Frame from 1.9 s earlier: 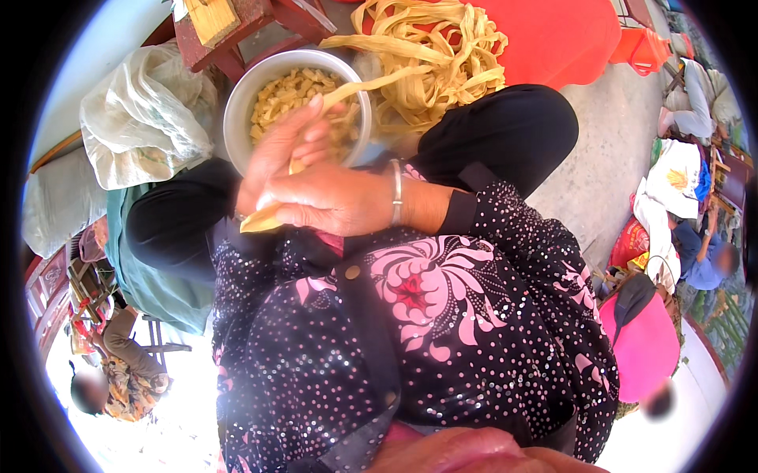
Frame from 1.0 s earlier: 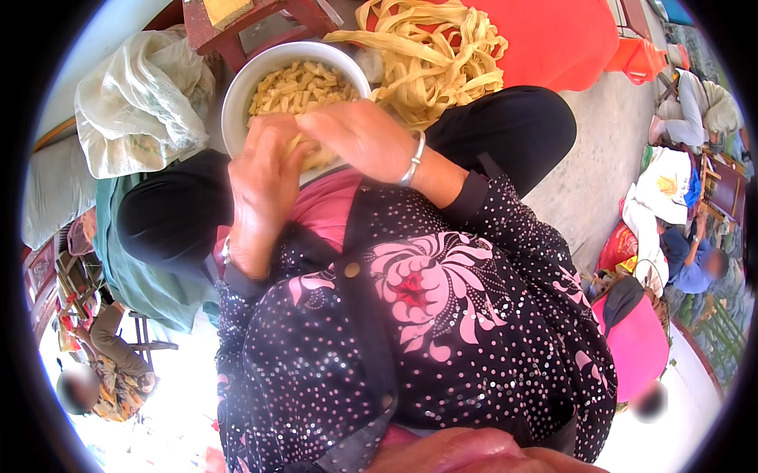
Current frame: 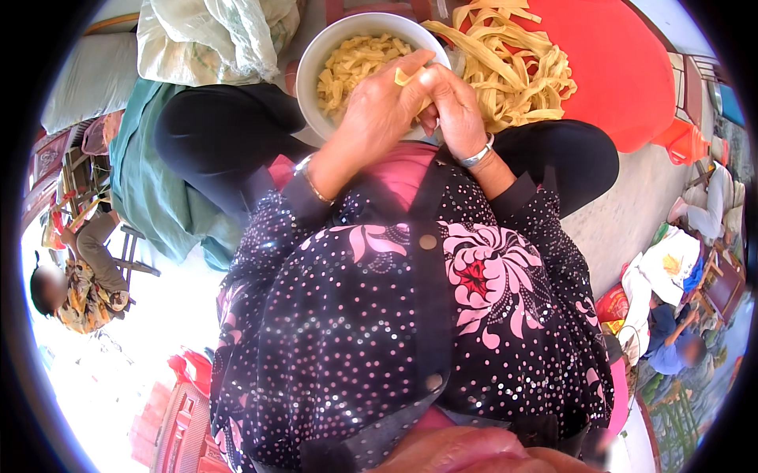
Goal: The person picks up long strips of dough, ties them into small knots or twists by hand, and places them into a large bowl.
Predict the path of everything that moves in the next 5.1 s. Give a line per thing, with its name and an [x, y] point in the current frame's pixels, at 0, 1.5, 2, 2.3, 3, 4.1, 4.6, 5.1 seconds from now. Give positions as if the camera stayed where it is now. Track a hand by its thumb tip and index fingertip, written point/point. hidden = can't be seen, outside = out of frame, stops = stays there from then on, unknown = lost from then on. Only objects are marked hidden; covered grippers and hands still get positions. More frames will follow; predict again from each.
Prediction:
long yellow dough strip: [405, 78] [374, 71] outside outside [390, 48] [405, 60] [412, 86] [402, 79]
left hand: [431, 79]/[425, 56] [355, 49]/[361, 57] outside outside [386, 69]/[403, 68] [409, 70]/[417, 38] [400, 49]/[437, 60] [326, 35]/[370, 40]
right hand: [431, 75]/[411, 81] [403, 83]/[410, 97] outside outside [398, 68]/[394, 69] [432, 58]/[420, 79] [434, 64]/[427, 57] [446, 89]/[454, 95]

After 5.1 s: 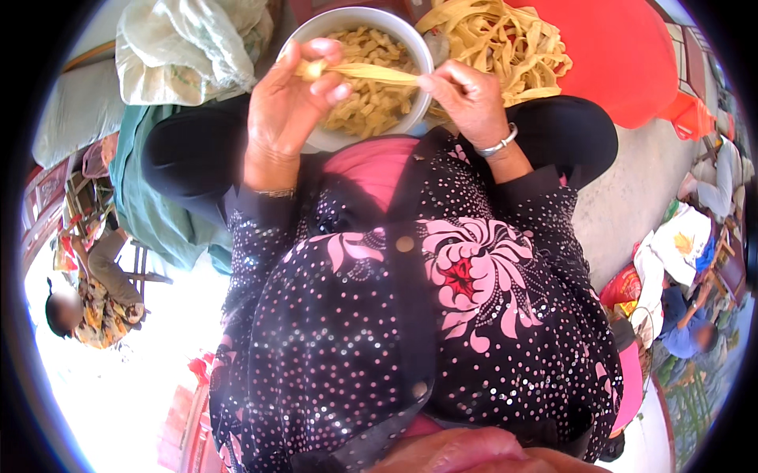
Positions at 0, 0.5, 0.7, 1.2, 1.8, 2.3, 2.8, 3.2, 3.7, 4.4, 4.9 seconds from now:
long yellow dough strip: [370, 73] [367, 69] [360, 69] [358, 66] [339, 36] outside [342, 42] [305, 160] [376, 29] [382, 93] [399, 81]
left hand: [283, 40]/[329, 38] [341, 48]/[358, 55] [343, 53]/[355, 57] [345, 45]/[360, 53] [289, 22]/[298, 23] outside [330, 73]/[326, 70] [371, 48]/[402, 65] [368, 63]/[371, 55] [375, 67]/[382, 55] [395, 84]/[404, 56]
right hand: [419, 77]/[430, 82] [395, 88]/[391, 86] [381, 92]/[378, 90] [385, 79]/[380, 90] [390, 39]/[403, 58] outside [370, 43]/[360, 43] [327, 153]/[330, 154] [385, 46]/[390, 64] [394, 80]/[390, 76] [412, 65]/[395, 79]

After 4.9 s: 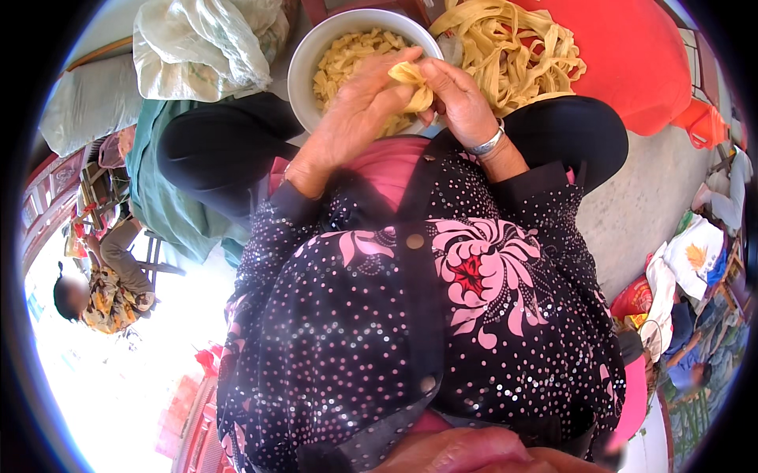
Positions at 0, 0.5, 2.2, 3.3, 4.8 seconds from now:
long yellow dough strip: [411, 83] [411, 92] hidden [337, 94] [406, 68]
left hand: [407, 85]/[415, 58] [387, 53]/[428, 64] outside [392, 65]/[406, 70] [422, 67]/[420, 46]
right hand: [424, 67]/[408, 81] [424, 64]/[427, 61] outside [359, 112]/[364, 113] [429, 62]/[413, 83]

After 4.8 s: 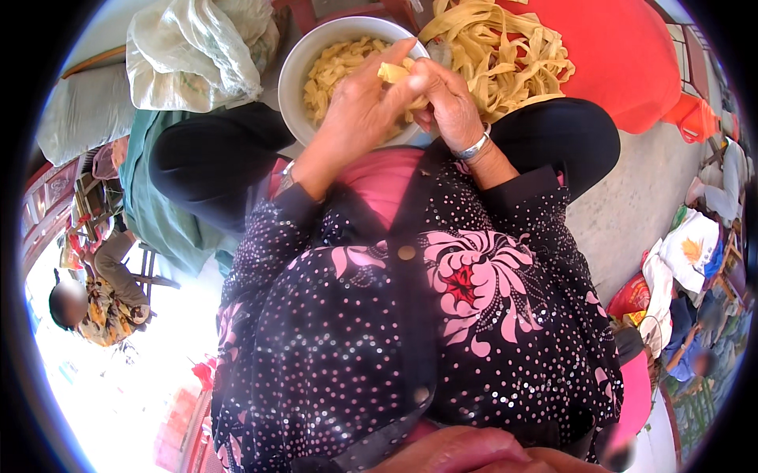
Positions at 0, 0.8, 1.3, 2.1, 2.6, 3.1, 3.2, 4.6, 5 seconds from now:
long yellow dough strip: [396, 74] [394, 83] [377, 81] [376, 88] [358, 65] outside outside [370, 132] [410, 63]
left hand: [412, 73]/[409, 53] [355, 50]/[404, 57] [336, 47]/[379, 51] [369, 68]/[377, 72] [333, 48]/[337, 51] outside outside [424, 73]/[427, 94] [396, 54]/[399, 65]
right hand: [418, 68]/[403, 89] [440, 65]/[428, 67] [403, 97]/[404, 100] [402, 104]/[406, 116] [390, 75]/[402, 90] outside outside [363, 145]/[374, 156] [423, 29]/[408, 46]

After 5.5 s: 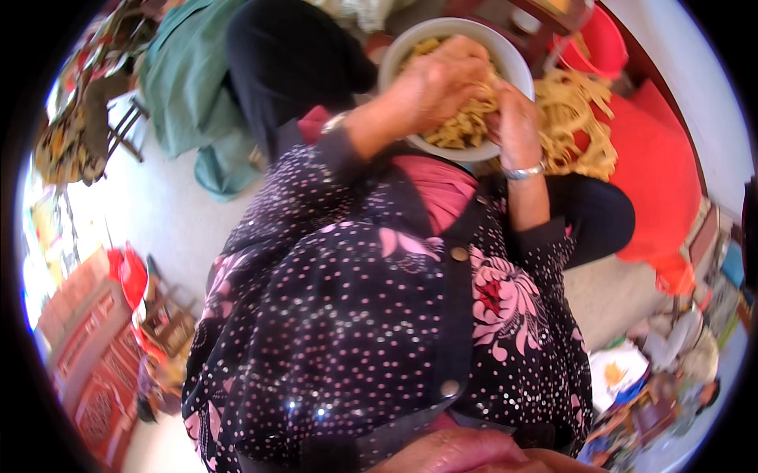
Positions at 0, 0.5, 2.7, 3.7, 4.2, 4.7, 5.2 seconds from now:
long yellow dough strip: [490, 85] [483, 104] [516, 123] [576, 15] [545, 93] [423, 141] [467, 134]
left hand: [479, 93]/[483, 81] [487, 91]/[484, 95] [523, 109]/[524, 111] outside [496, 101]/[483, 110] [528, 148]/[523, 173] [521, 143]/[528, 152]
right hand: [500, 86]/[483, 90] [486, 109]/[485, 108] [521, 140]/[507, 148] [588, 36]/[591, 48] [545, 105]/[548, 111] [442, 161]/[448, 159] [483, 161]/[482, 150]

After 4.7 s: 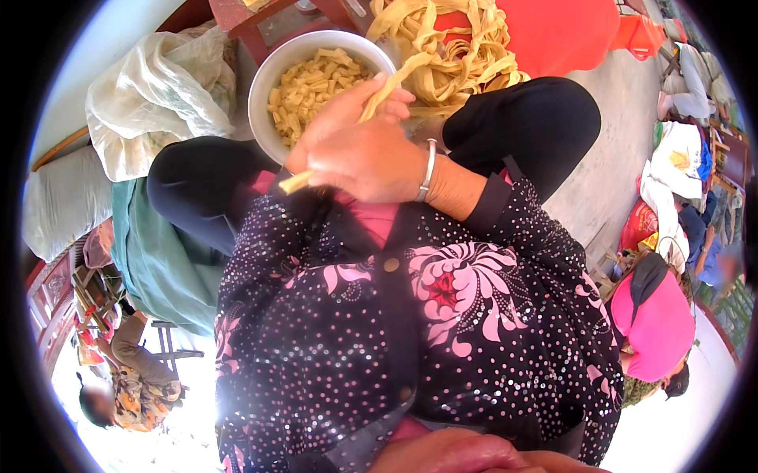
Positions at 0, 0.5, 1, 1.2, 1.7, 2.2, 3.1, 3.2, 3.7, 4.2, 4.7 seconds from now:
long yellow dough strip: [301, 181] [300, 150] [329, 79] [306, 75] [328, 119] [374, 122] [370, 111] [365, 105] [344, 103] [334, 102] outside
left hand: [382, 80]/[406, 99] [354, 93]/[374, 88] [314, 113]/[331, 114] [307, 110]/[306, 96] [343, 117]/[338, 103] [373, 123]/[376, 86] [324, 82]/[381, 85] [310, 80]/[371, 84] [304, 78]/[354, 89] [300, 87]/[316, 93] outside
right hand: [317, 183]/[323, 173] [319, 159]/[313, 151] [324, 76]/[330, 95] [313, 65]/[326, 96] [346, 103]/[352, 113] [384, 89]/[361, 111] [414, 69]/[400, 85] [429, 70]/[415, 92] [373, 114]/[372, 111] [361, 110]/[368, 110] outside

